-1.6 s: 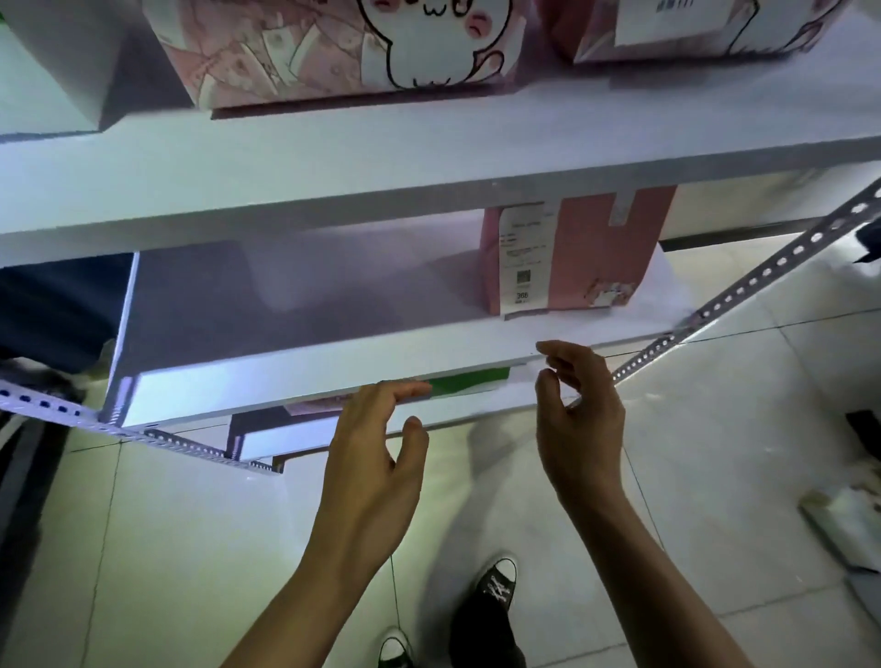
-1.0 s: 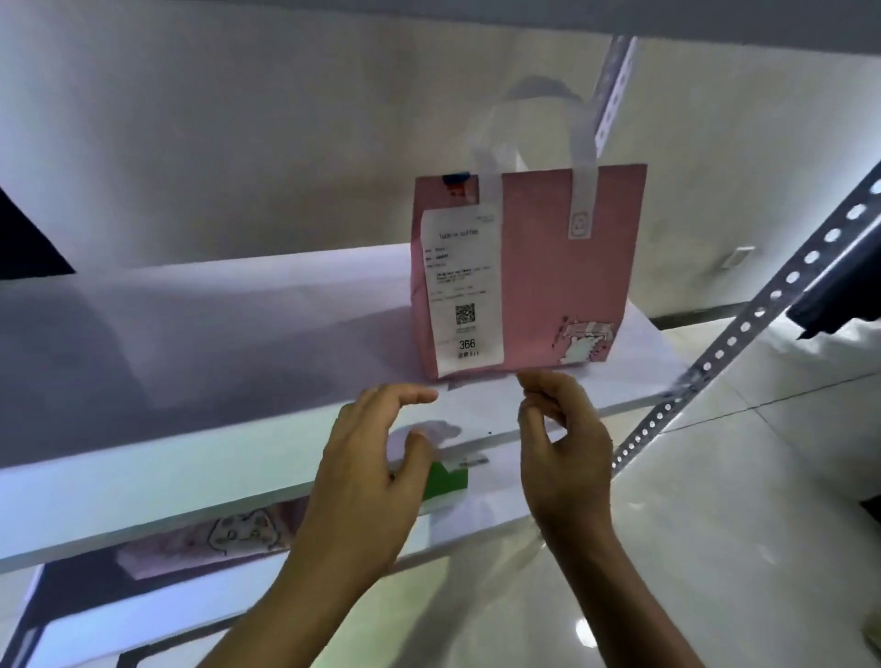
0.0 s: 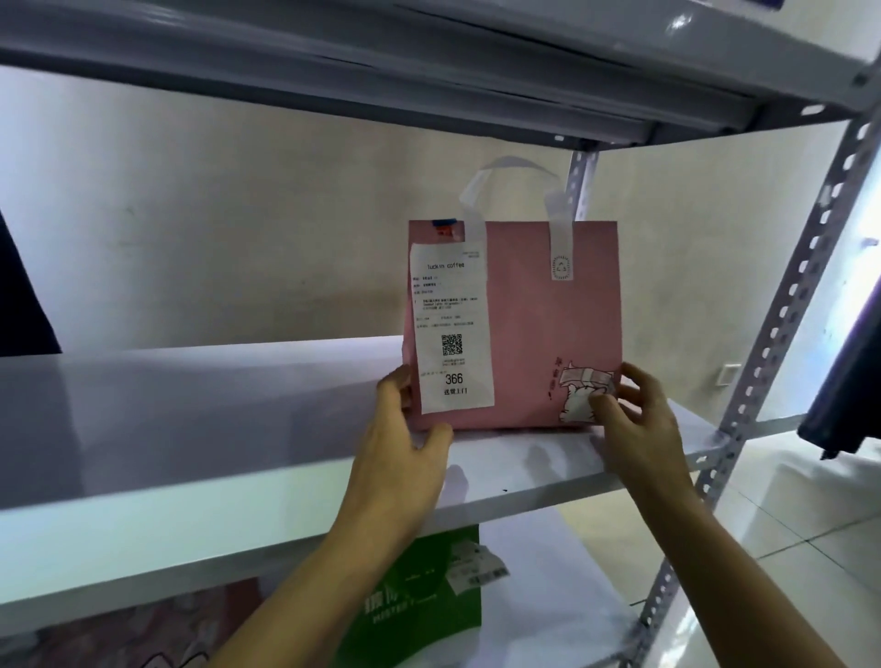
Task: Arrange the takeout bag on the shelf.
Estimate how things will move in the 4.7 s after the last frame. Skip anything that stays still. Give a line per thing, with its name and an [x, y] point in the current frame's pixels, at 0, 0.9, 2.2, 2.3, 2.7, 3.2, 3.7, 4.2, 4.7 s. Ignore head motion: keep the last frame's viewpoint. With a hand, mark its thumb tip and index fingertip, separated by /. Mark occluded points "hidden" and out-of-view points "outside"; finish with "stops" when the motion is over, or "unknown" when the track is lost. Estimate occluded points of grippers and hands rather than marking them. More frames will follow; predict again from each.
plain pink takeout bag with receipt: [515, 325] [166, 334] outside stops
pink patterned cat bag: [145, 631] [145, 631] [145, 631] [145, 631] [145, 631] [145, 631] [126, 640] outside outside
left hand: [446, 408]/[419, 362] outside outside outside outside outside outside outside outside
right hand: [592, 393]/[610, 363] [214, 410]/[217, 374] [39, 527]/[34, 456] [28, 579]/[3, 515] outside outside outside outside/[201, 657] outside

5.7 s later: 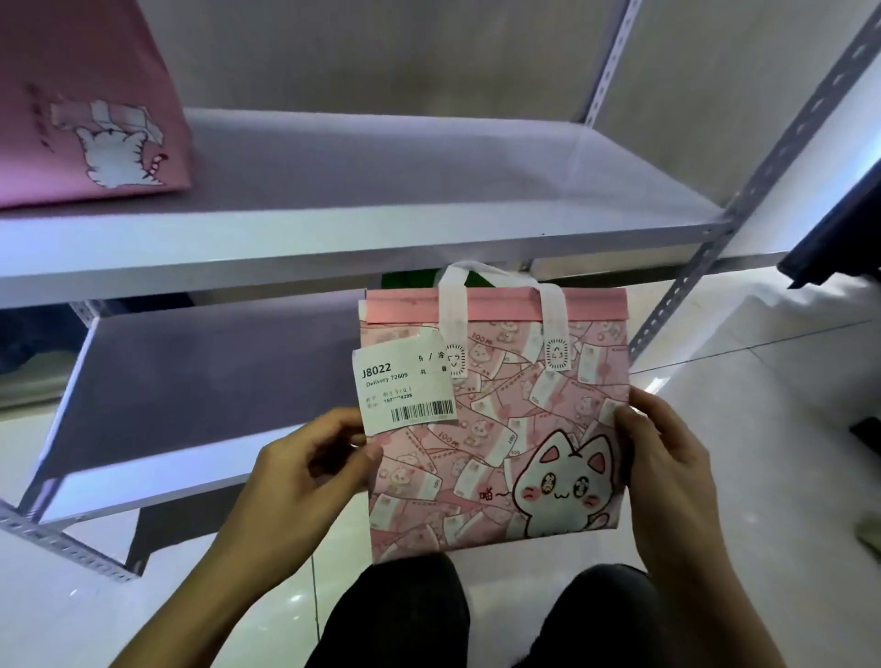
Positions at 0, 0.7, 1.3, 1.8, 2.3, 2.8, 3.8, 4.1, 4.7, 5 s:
pink patterned cat bag: [496, 420] [638, 122] [435, 75] [356, 42] [356, 33] [345, 19] [361, 48] [347, 73] stops
left hand: [372, 452]/[387, 428] [421, 150]/[454, 87] [294, 141]/[284, 75] [250, 149]/[218, 104] [279, 188]/[250, 125] [294, 197]/[263, 137] [303, 149]/[275, 100] [359, 190]/[345, 139] [427, 361]/[433, 336] [398, 350]/[392, 332]
right hand: [630, 408]/[605, 391] [799, 170]/[778, 137] [584, 74]/[585, 70] [474, 142]/[496, 108] [445, 164]/[483, 108] [455, 173]/[488, 117] [468, 126]/[489, 103] [501, 154]/[516, 120] [531, 311]/[528, 295] [504, 317]/[510, 296]

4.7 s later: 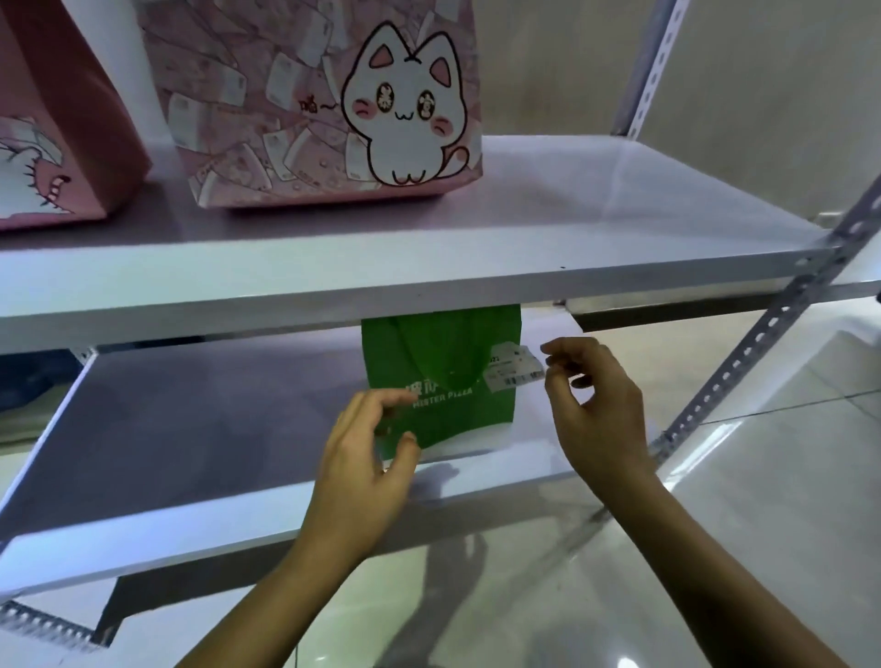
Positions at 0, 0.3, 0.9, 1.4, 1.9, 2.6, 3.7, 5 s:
green Mister Pizza bag: [443, 383] [443, 383] [490, 418] [679, 543] outside outside [744, 54] outside
left hand: [409, 433]/[415, 402] [383, 410]/[375, 388] [416, 423]/[432, 410] [586, 494]/[599, 499] outside outside [619, 123]/[633, 106] [607, 162]/[595, 80]
right hand: [552, 367]/[547, 347] [523, 368]/[530, 342] [566, 397]/[550, 399] [810, 500]/[778, 487] outside unknown

